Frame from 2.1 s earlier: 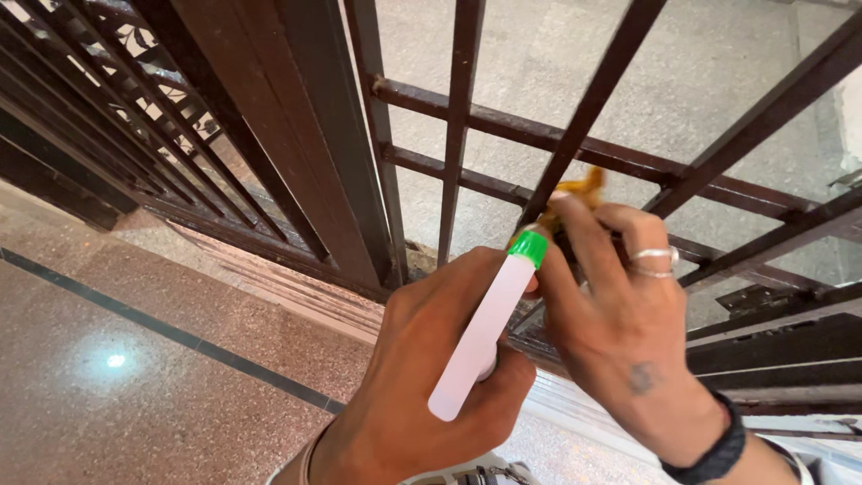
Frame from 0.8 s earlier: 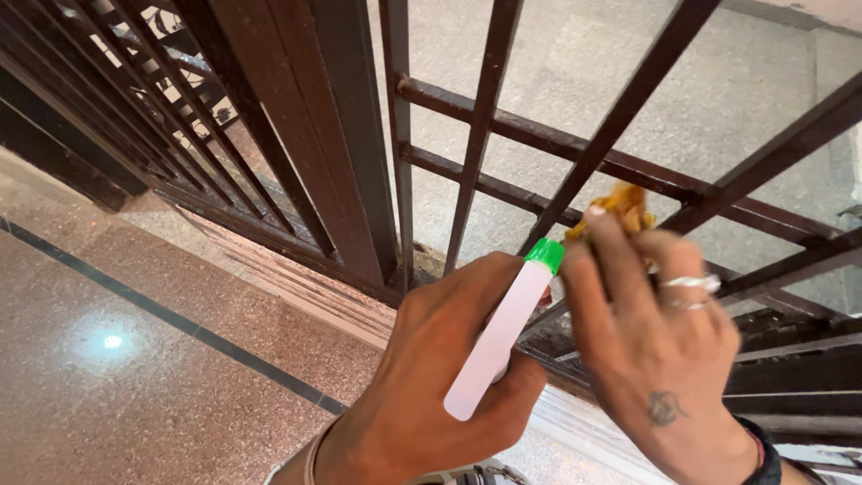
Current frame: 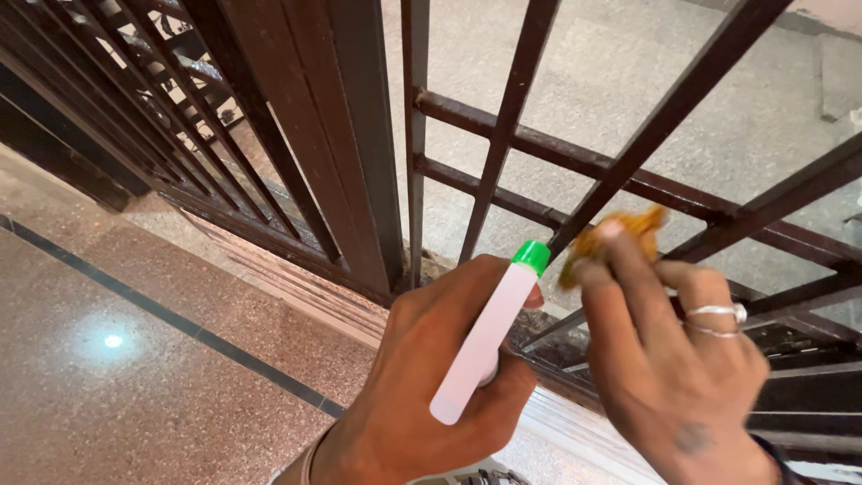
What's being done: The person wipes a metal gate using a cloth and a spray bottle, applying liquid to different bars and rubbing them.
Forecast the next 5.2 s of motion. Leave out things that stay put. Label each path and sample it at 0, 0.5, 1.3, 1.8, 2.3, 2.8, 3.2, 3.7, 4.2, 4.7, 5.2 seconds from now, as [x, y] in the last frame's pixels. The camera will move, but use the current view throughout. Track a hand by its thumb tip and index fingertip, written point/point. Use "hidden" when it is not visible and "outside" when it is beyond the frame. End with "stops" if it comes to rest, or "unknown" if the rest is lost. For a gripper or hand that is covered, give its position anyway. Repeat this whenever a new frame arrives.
spray bottle with green nozzle: [486, 337] [496, 331] [504, 332] [502, 336] [496, 333] [484, 313] [496, 308] [496, 329] [510, 351] stops
orange-yellow cloth: [617, 240] [669, 216] [686, 216] [669, 206] [643, 186] [671, 181] [646, 182] [626, 204] [647, 184] [625, 194] [652, 183]
left hand: [508, 353]/[530, 285] [516, 360]/[537, 288] [525, 355]/[549, 284] [523, 361]/[541, 301] [520, 364]/[539, 306] [522, 331]/[539, 284] [527, 326]/[550, 259] [524, 350]/[539, 298] [526, 379]/[547, 321] [527, 378]/[546, 318] [532, 385]/[550, 329]
right hand: [598, 267]/[603, 263] [660, 237]/[648, 232] [668, 268]/[643, 250] [656, 246]/[633, 238] [632, 212]/[627, 215] [641, 221]/[621, 223] [611, 236]/[612, 233] [590, 248]/[601, 248] [620, 226]/[626, 231] [601, 242]/[604, 246] [616, 221]/[616, 223]

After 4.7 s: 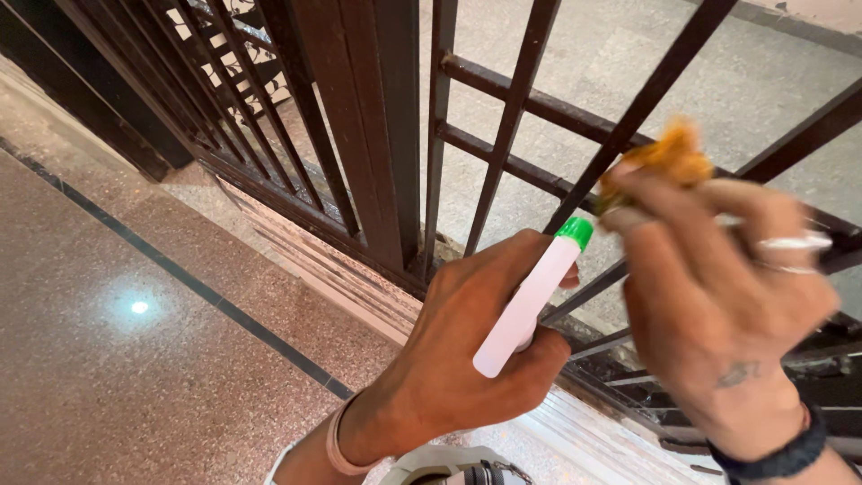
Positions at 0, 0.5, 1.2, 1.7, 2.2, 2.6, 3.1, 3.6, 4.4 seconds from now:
spray bottle with green nozzle: [528, 303] [532, 304] [535, 299] [523, 297] [512, 296] [505, 299] [495, 297] [515, 272] [516, 238]
orange-yellow cloth: [656, 164] [682, 149] [673, 160] [651, 157] [631, 155] [585, 185] [567, 180] [619, 151] [633, 166]
left hand: [544, 330]/[566, 274] [547, 334]/[570, 284] [549, 331]/[560, 286] [543, 315]/[543, 289] [521, 318]/[525, 283] [519, 320]/[532, 269] [511, 322]/[526, 259] [522, 297]/[537, 235] [533, 258]/[543, 204]
right hand: [628, 210]/[630, 216] [643, 184]/[644, 188] [663, 215]/[641, 204] [647, 215]/[616, 201] [612, 218]/[596, 208] [561, 236]/[570, 235] [562, 221]/[557, 228] [615, 190]/[595, 182] [632, 205]/[607, 199]

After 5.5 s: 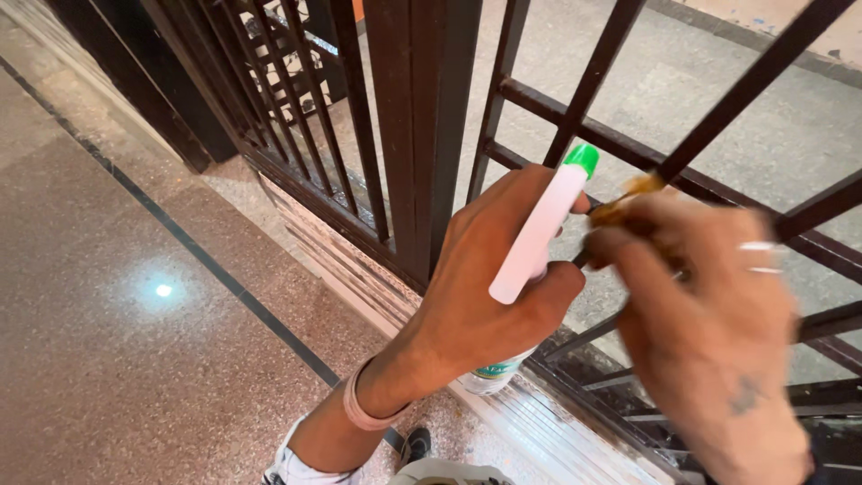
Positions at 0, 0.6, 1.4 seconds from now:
orange-yellow cloth: [629, 205] [678, 171] [636, 205]
left hand: [559, 265]/[573, 206] [557, 279]/[571, 222] [558, 284]/[575, 227]
right hand: [633, 252]/[609, 245] [672, 208]/[647, 189] [668, 243]/[642, 228]

